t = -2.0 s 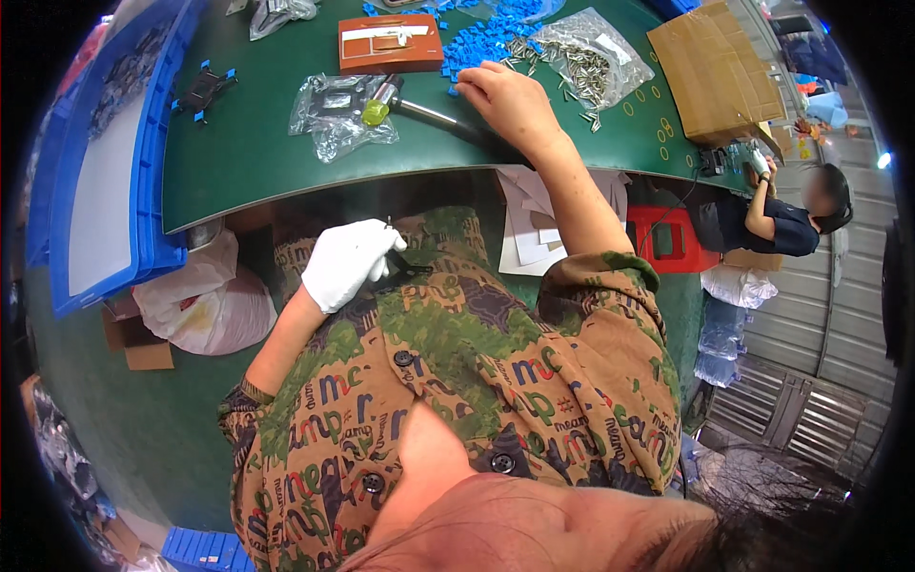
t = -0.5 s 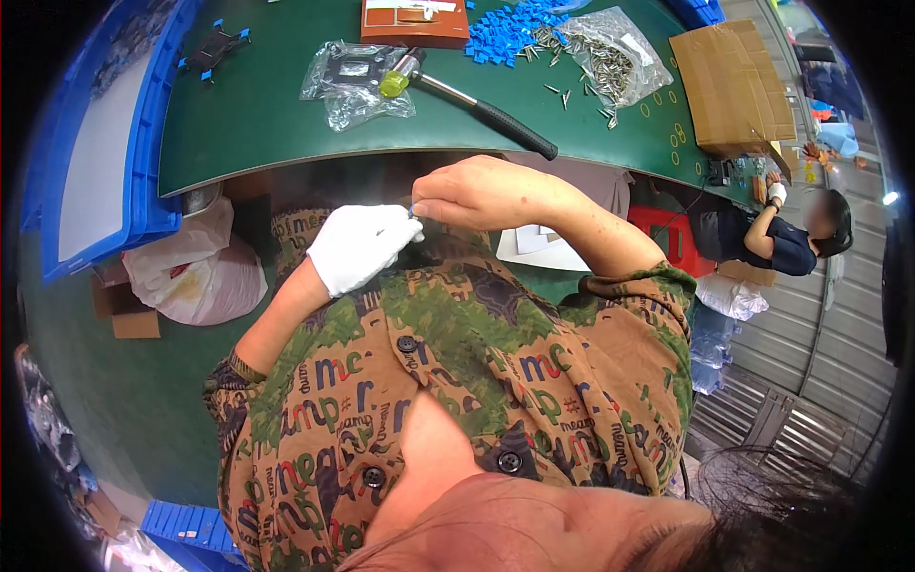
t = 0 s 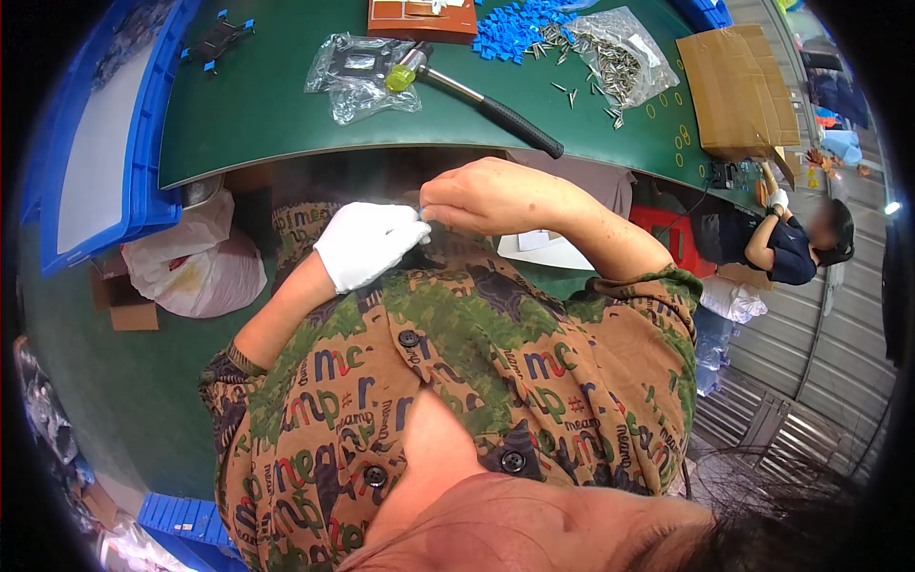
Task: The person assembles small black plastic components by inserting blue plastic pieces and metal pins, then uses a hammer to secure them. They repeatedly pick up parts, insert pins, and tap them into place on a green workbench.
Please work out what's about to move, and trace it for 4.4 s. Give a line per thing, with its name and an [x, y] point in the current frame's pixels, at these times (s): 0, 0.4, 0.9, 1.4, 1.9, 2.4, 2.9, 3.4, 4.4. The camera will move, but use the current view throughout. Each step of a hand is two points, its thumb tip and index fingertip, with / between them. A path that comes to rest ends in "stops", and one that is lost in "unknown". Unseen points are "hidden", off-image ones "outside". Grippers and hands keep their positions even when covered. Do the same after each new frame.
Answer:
small blue plastic clip: hidden [418, 217] [450, 145] [420, 187] [414, 202] [416, 205] hidden hidden hidden
right hand: [430, 218]/[442, 211] [426, 220]/[441, 226] [458, 148]/[469, 157] [428, 191]/[437, 192] [423, 203]/[430, 204] [427, 209]/[434, 206] [423, 213]/[434, 212] [423, 222]/[434, 219] [422, 205]/[433, 209]

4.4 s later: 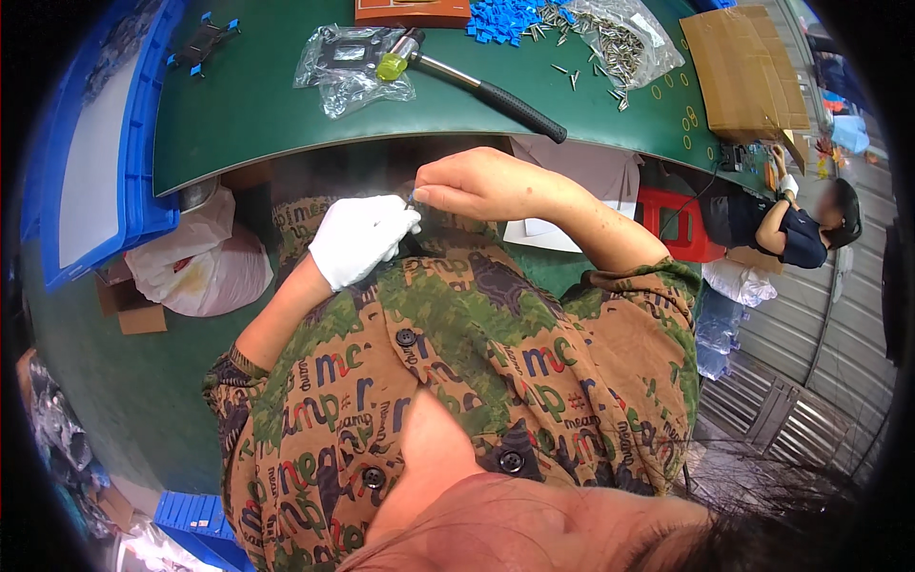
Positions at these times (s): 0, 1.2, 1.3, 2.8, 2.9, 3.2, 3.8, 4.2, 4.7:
black four-armed plastic bracket: [406, 246] [334, 204] [334, 201] [386, 195] [386, 195] [383, 218] [395, 234] stops
small blue plastic clip: hidden [293, 166] [285, 168] hidden hidden [376, 248] hidden hidden hidden
small metal pin: hidden hidden hidden hidden hidden [389, 161] [391, 193] stops
left hand: [411, 216]/[407, 232] [299, 150]/[329, 189] [291, 145]/[325, 183] [396, 171]/[392, 158] [397, 172]/[392, 159] [389, 188]/[398, 185] [392, 206]/[406, 213] stops
right hand: [421, 197]/[433, 200] [521, 98]/[518, 87] [548, 82]/[546, 73] [398, 169]/[398, 152] [397, 168]/[395, 151] [402, 170]/[388, 150] [408, 190]/[391, 178] [401, 193]/[393, 182] [487, 96]/[486, 83]

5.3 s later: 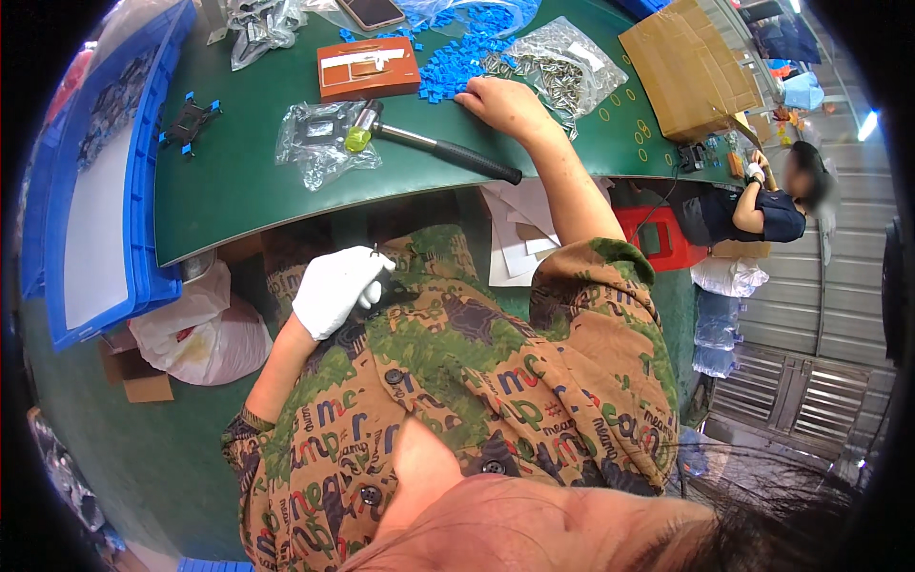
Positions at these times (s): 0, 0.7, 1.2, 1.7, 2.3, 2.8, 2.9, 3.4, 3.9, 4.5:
black four-armed plastic bracket: [385, 289] [395, 295] [398, 301] [363, 293] [372, 263] [383, 260] [383, 259] [397, 267] [391, 272] [367, 287]
small blue plastic clip: hidden hidden hidden hidden [402, 281] [386, 288] [387, 288] [390, 311] [384, 318] [347, 311]
small blue plastic clip: hidden [387, 253] [392, 268] [401, 248] [414, 223] [420, 242] [422, 243] [440, 262] [437, 271] [397, 290]
small metal pin: hidden hidden hidden hidden hidden hidden hidden [404, 197] [390, 214] [370, 245]
left hand: [378, 262]/[389, 272] [388, 270]/[396, 280] [397, 282]/[395, 291] [351, 264]/[365, 276] [357, 278]/[372, 223] [364, 230]/[380, 223] [366, 231]/[382, 223] [380, 219]/[405, 226] [379, 222]/[404, 235] [365, 254]/[373, 261]
right hand: [461, 97]/[479, 99] [396, 254]/[401, 250] [397, 271]/[411, 265] [396, 252]/[404, 246] [517, 120]/[523, 116] [526, 124]/[524, 120] [528, 121]/[524, 116] [410, 187]/[402, 179] [394, 206]/[385, 200] [390, 243]/[371, 233]

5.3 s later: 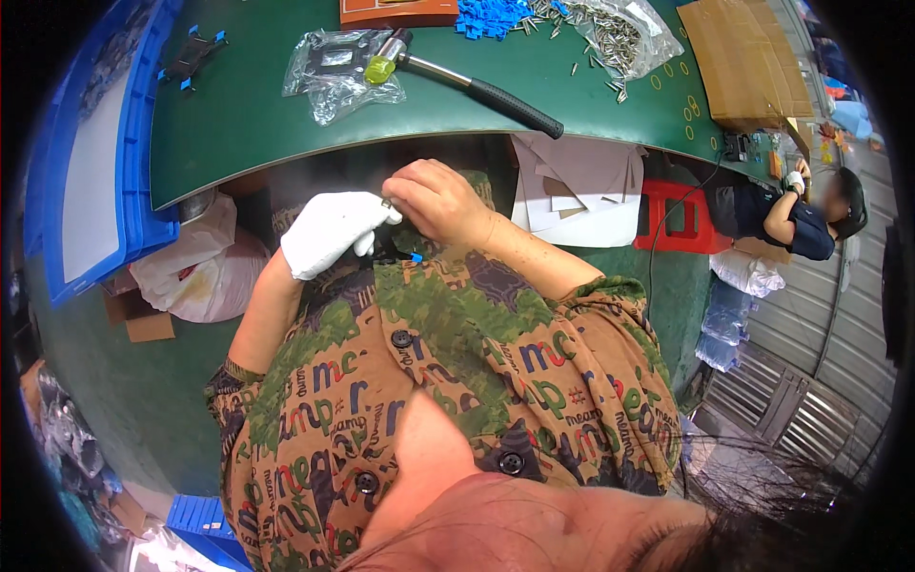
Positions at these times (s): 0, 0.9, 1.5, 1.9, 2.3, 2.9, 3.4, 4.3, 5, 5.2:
black four-armed plastic bracket: [386, 243] [390, 246] [388, 244] [392, 245] [392, 246] [393, 247] [396, 251] [397, 255] [401, 260] [394, 247]
small blue plastic clip: hidden hidden hidden hidden [461, 25] [430, 109] [403, 208] [404, 210] [406, 222] [399, 234]
left hand: [381, 214]/[390, 222] [388, 219]/[391, 232] [387, 217]/[391, 232] [393, 217]/[395, 232] [393, 218]/[395, 232] [396, 216]/[398, 231] [398, 221]/[391, 235] [399, 226]/[396, 238] [405, 240]/[393, 241] [396, 246]/[401, 234]
right hand: [396, 201]/[390, 190] [430, 185]/[419, 172] [486, 48]/[477, 40] [479, 57]/[476, 42] [474, 51]/[471, 42] [447, 79]/[437, 85] [403, 220]/[405, 213] [414, 214]/[418, 209] [413, 231]/[435, 230] [406, 230]/[433, 246]

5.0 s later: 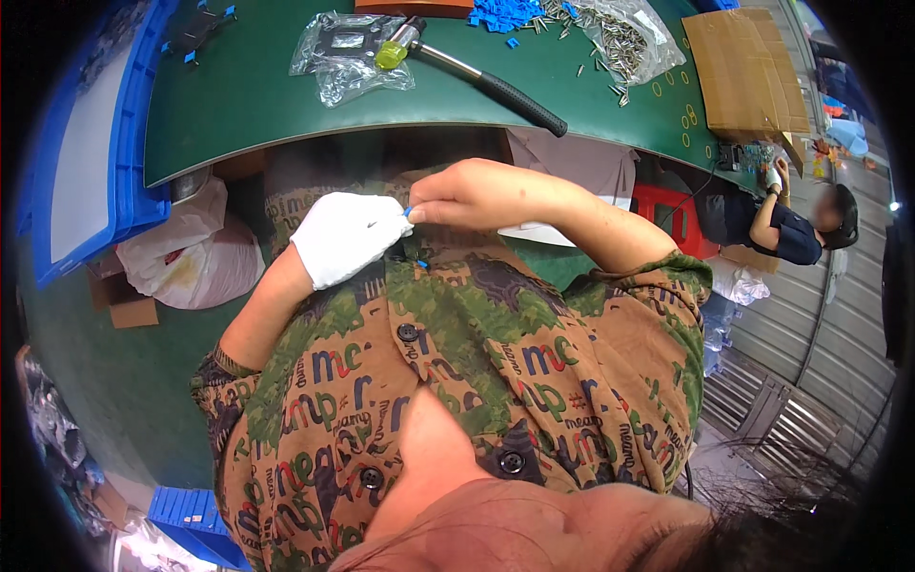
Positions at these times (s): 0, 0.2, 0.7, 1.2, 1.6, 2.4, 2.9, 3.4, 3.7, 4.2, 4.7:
black four-armed plastic bracket: [399, 250] [394, 236] outside outside outside outside outside outside outside outside [268, 17]
yellow-faced hammer with black grip: [470, 73] [470, 73] [468, 65] [532, 25] outside outside outside outside outside outside [511, 57]
left hand: [405, 229]/[391, 231] [396, 235]/[400, 224] outside outside outside outside outside outside outside outside [261, 29]/[258, 2]
right hand: [415, 221]/[435, 221] [407, 219]/[433, 237] [466, 77]/[477, 64] [517, 38]/[516, 22] outside [538, 13]/outside [529, 14]/outside outside outside outside [506, 74]/[508, 53]

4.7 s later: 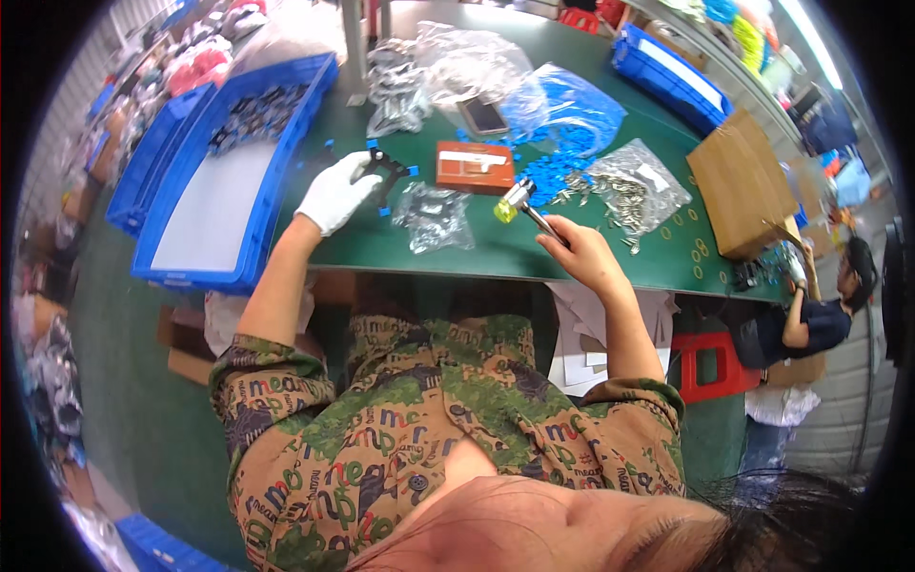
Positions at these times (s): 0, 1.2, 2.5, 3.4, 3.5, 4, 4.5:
black four-armed plastic bracket: [380, 174] [341, 140] stops
black four-armed plastic bracket: [429, 209] [429, 209] [441, 304] [394, 322] [388, 323] [417, 315] [481, 304]
small clear plastic bag: [426, 210] [426, 210] [436, 296] [499, 95] [494, 91] hidden hidden
left hand: [374, 182]/[372, 159] [362, 173]/[365, 164] [434, 297]/[440, 287] [384, 301]/[397, 287] [376, 303]/[392, 291] [405, 307]/[418, 291] [468, 294]/[480, 286]
right hand: [542, 238]/[544, 222] [490, 241]/[494, 223] [466, 300]/[475, 291] [511, 114]/[505, 108] [504, 102]/[504, 92] [531, 121]/[532, 110] [607, 229]/[604, 224]

